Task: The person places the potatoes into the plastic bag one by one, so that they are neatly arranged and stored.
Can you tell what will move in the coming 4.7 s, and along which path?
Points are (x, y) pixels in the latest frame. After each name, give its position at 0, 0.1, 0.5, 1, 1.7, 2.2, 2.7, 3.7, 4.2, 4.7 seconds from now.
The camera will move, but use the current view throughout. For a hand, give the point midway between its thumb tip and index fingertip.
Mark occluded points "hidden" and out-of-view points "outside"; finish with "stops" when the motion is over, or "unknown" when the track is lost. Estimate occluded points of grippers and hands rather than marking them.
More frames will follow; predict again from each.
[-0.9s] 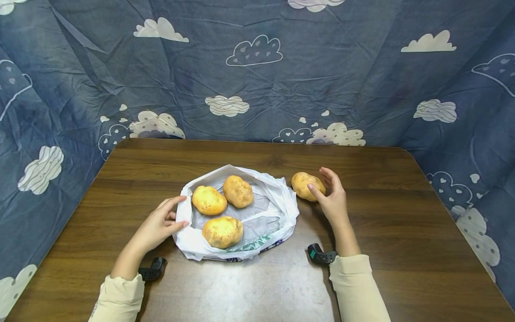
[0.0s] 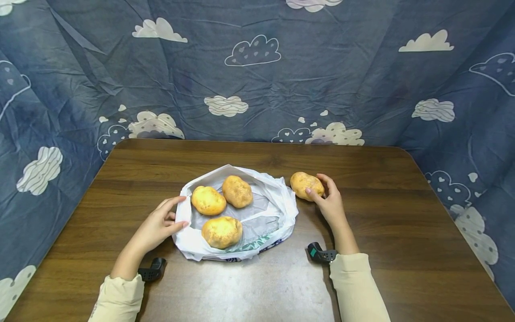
oblong tan potato: (307, 186) (306, 186) (307, 186) (308, 183) (304, 181) (297, 180) (289, 180) (258, 203) (256, 209) (255, 215)
right hand: (319, 182) (318, 182) (319, 182) (321, 180) (317, 178) (310, 178) (301, 179) (269, 200) (266, 206) (265, 210)

